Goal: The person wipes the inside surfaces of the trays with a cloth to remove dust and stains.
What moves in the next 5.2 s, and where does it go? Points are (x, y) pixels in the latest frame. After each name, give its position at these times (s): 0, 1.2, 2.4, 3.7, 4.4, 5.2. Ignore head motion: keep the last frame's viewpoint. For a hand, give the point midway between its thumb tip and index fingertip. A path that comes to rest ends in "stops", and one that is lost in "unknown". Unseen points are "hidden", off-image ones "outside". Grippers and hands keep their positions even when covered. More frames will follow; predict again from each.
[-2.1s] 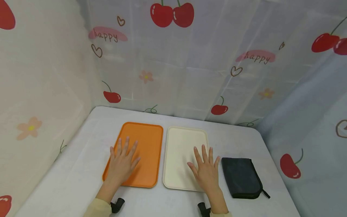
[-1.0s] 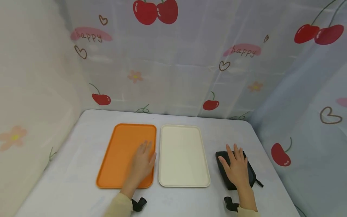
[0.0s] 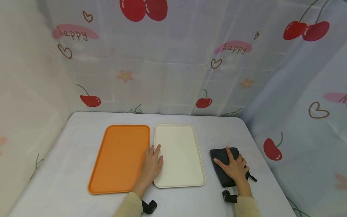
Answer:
dark gray cloth: (229, 166) (223, 169) (223, 169) (225, 168) (226, 146) (204, 135)
left hand: (162, 150) (160, 152) (162, 147) (151, 139) (146, 139) (148, 140)
right hand: (223, 154) (217, 156) (217, 157) (221, 156) (224, 131) (202, 119)

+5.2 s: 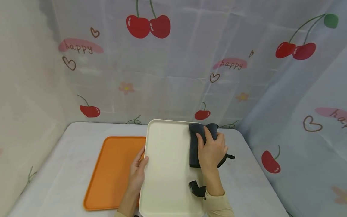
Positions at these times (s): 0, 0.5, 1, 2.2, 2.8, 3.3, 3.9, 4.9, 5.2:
dark gray cloth: (205, 146) (202, 146) (191, 145) (172, 145) (186, 146) (199, 149) (198, 149) (178, 150) (171, 151)
right hand: (203, 130) (198, 129) (187, 129) (165, 130) (181, 131) (194, 133) (193, 133) (172, 134) (164, 136)

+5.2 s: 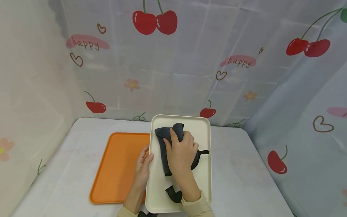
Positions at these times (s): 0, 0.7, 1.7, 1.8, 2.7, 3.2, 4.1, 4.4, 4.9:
dark gray cloth: (176, 149) (171, 151) (187, 150) (190, 150) (201, 152) (193, 153) (168, 157) stops
right hand: (169, 134) (163, 135) (181, 135) (186, 135) (196, 136) (187, 136) (160, 141) (158, 143) (161, 143)

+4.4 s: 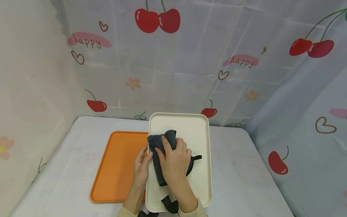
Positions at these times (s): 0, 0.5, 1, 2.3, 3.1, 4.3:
dark gray cloth: (169, 157) (171, 158) (185, 158) (198, 160) (179, 161) (169, 166)
right hand: (160, 142) (163, 142) (179, 142) (195, 143) (173, 144) (162, 149)

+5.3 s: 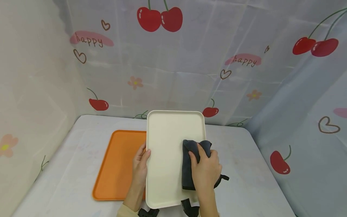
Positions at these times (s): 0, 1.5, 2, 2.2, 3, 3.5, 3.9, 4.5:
dark gray cloth: (199, 165) (181, 169) (170, 172) (169, 173) (174, 170) (192, 170) (202, 170) (201, 170)
right hand: (195, 148) (175, 152) (162, 156) (159, 157) (166, 155) (186, 153) (198, 154) (197, 154)

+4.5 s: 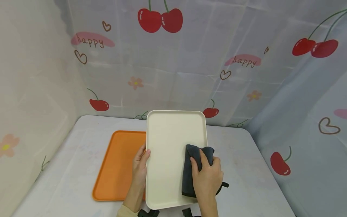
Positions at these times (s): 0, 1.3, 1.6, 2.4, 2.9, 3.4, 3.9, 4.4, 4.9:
dark gray cloth: (201, 171) (168, 180) (168, 180) (189, 177) (199, 174) (199, 175) (191, 178) (175, 182) (166, 185)
left hand: (152, 145) (152, 144) (152, 144) (149, 144) (145, 143) (146, 143) stops
right hand: (197, 154) (159, 165) (159, 165) (181, 160) (193, 157) (195, 158) (186, 161) (167, 166) (156, 170)

